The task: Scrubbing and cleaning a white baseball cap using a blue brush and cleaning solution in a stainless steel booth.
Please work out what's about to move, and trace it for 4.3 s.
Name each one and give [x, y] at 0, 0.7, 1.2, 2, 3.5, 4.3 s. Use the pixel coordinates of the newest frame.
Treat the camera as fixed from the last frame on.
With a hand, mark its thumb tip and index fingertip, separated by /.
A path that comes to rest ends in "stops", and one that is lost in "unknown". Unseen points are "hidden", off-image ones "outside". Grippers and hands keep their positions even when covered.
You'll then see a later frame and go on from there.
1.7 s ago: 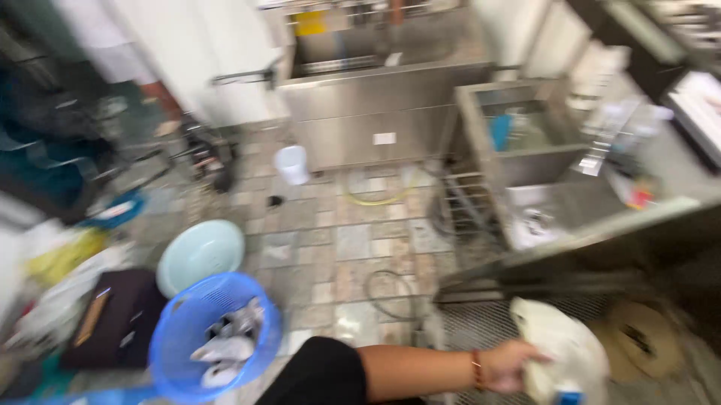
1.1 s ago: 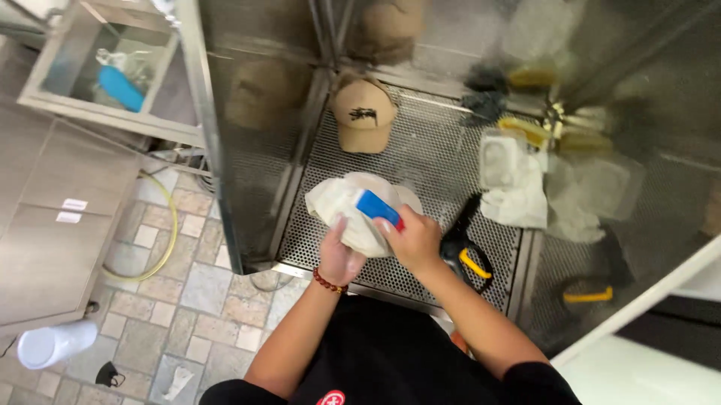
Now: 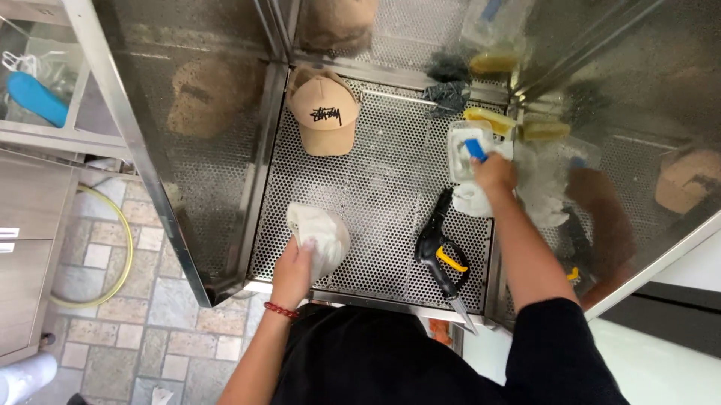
white baseball cap: [319, 239] [312, 231] [311, 217] [327, 222] [324, 213] [322, 225]
blue scrub brush with red handle: [475, 151] [468, 161] [359, 222] [326, 239] [320, 246] [352, 256]
left hand: [306, 243]/[309, 239] [304, 237]/[306, 224] [303, 223]/[304, 211] [294, 231]/[318, 205] [292, 219]/[321, 204] [289, 233]/[317, 207]
right hand: [472, 160]/[485, 161] [463, 172]/[474, 174] [365, 237]/[369, 224] [335, 251]/[344, 231] [334, 265]/[340, 241] [355, 271]/[365, 251]

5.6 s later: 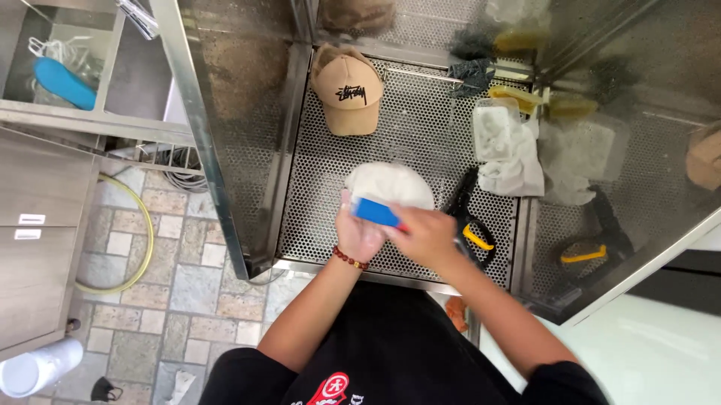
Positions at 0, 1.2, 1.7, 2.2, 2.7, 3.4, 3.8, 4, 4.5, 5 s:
white baseball cap: [389, 191] [362, 189] [360, 186] [376, 183] [364, 181] [373, 196] [366, 183] [363, 185] [361, 193] [357, 198]
blue scrub brush with red handle: [377, 214] [403, 180] [398, 218] [372, 205] [382, 220] [405, 164] [366, 214] [375, 183] [381, 174] [377, 178]
left hand: [349, 191]/[374, 179] [331, 196]/[365, 180] [328, 192]/[359, 172] [338, 194]/[374, 184] [343, 196]/[368, 181] [350, 208]/[376, 176] [339, 196]/[371, 173] [338, 193]/[369, 174] [338, 197]/[369, 180] [342, 199]/[367, 183]
right hand: [392, 230]/[400, 209] [396, 212]/[407, 200] [388, 231]/[400, 209] [384, 223]/[393, 199] [390, 224]/[403, 205] [401, 206]/[404, 178] [389, 216]/[388, 189] [381, 214]/[384, 188] [385, 200]/[388, 176] [380, 204]/[386, 185]

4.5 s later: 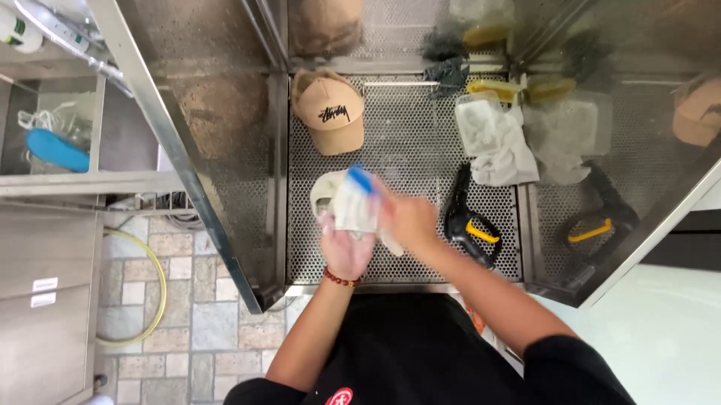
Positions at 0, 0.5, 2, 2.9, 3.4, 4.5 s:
white baseball cap: [347, 204] [345, 210] [350, 205] [359, 202] [365, 214] [355, 218]
blue scrub brush with red handle: [363, 182] [360, 187] [367, 183] [391, 188] [371, 197] [389, 205]
left hand: [325, 211]/[353, 190] [331, 213]/[353, 193] [312, 206]/[350, 190] [342, 205]/[366, 191] [335, 204]/[361, 189] [336, 233]/[363, 195]
right hand: [371, 207]/[370, 183] [368, 212]/[371, 192] [372, 211]/[373, 186] [390, 215]/[397, 188] [381, 216]/[381, 194] [404, 205]/[396, 180]

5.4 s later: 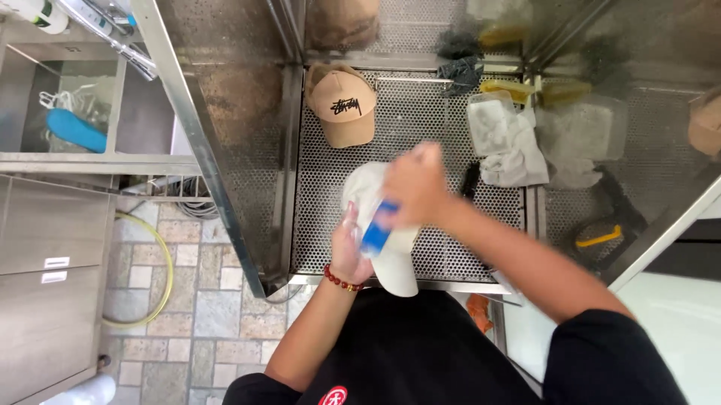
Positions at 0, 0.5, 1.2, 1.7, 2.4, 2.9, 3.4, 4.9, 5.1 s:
white baseball cap: [377, 223] [383, 219] [378, 208] [386, 226] [371, 217] [365, 214] [344, 160] [381, 187] [384, 192]
blue scrub brush with red handle: [379, 228] [378, 220] [437, 166] [395, 222] [379, 193] [392, 181] [377, 211] [410, 206] [404, 216]
left hand: [352, 200]/[386, 188] [357, 197]/[389, 186] [340, 216]/[375, 182] [363, 226]/[393, 189] [331, 195]/[365, 173] [323, 192]/[358, 170] [319, 170]/[346, 145] [344, 190]/[373, 168] [348, 196]/[377, 176]
right hand: [385, 196]/[406, 182] [382, 195]/[404, 183] [439, 142]/[459, 149] [398, 167]/[419, 158] [372, 174]/[398, 170] [394, 161]/[420, 167] [396, 197]/[417, 215] [424, 215]/[407, 232] [403, 221]/[413, 211]

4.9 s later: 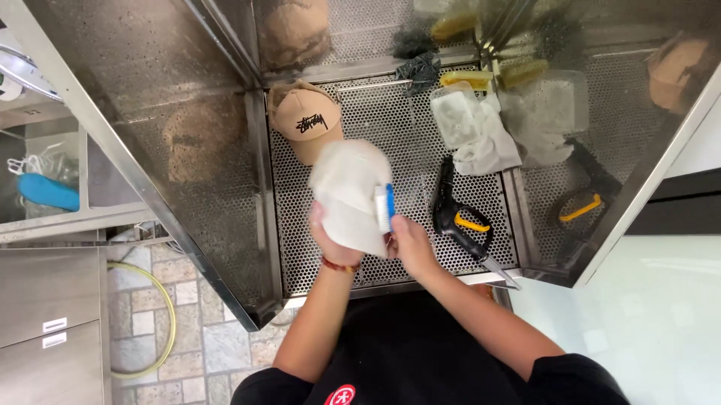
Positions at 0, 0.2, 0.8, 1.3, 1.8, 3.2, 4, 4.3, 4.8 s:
white baseball cap: [350, 195] [355, 199] [354, 193] [335, 188] [339, 191] [345, 183] [328, 177] [331, 172] [338, 167]
blue scrub brush with red handle: [385, 208] [377, 219] [345, 203] [330, 222] [320, 183] [333, 177] [315, 228] [319, 230] [319, 238]
left hand: [315, 204]/[341, 178] [320, 208]/[346, 185] [309, 199]/[339, 181] [299, 196]/[332, 178] [302, 198]/[335, 184] [281, 191]/[329, 168] [277, 201]/[310, 172] [274, 200]/[313, 170] [272, 197]/[312, 169]
right hand: [400, 215]/[388, 234] [376, 225]/[386, 213] [356, 229]/[351, 204] [339, 230]/[339, 204] [332, 211]/[332, 186] [340, 204]/[340, 178] [335, 239]/[328, 212] [340, 241]/[331, 216] [344, 242]/[338, 219]

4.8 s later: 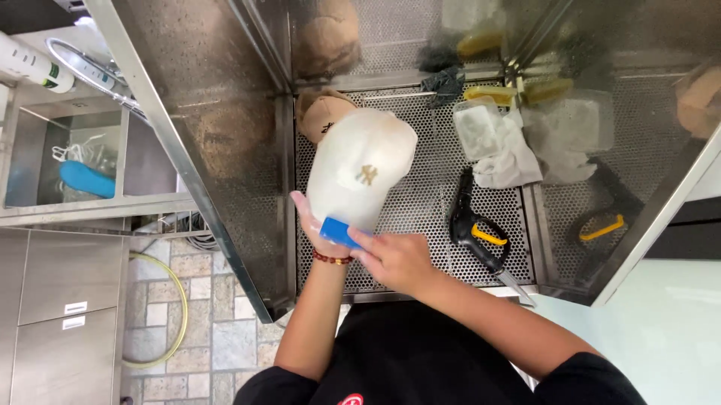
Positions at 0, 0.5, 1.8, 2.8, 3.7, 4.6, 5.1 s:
white baseball cap: [360, 166] [356, 164] [374, 178] [374, 185] [366, 169] [361, 177] [351, 183]
blue scrub brush with red handle: [339, 233] [350, 227] [360, 176] [343, 218] [357, 199] [361, 221] [378, 212]
left hand: [295, 192]/[335, 166] [287, 194]/[328, 166] [373, 242]/[375, 222] [341, 227]/[358, 201] [297, 195]/[335, 170] [315, 210]/[335, 185] [287, 216]/[324, 184]
right hand: [363, 238]/[359, 216] [368, 240]/[365, 218] [370, 208]/[374, 180] [361, 238]/[357, 209] [370, 227]/[365, 204] [374, 240]/[369, 217] [391, 231]/[385, 211]

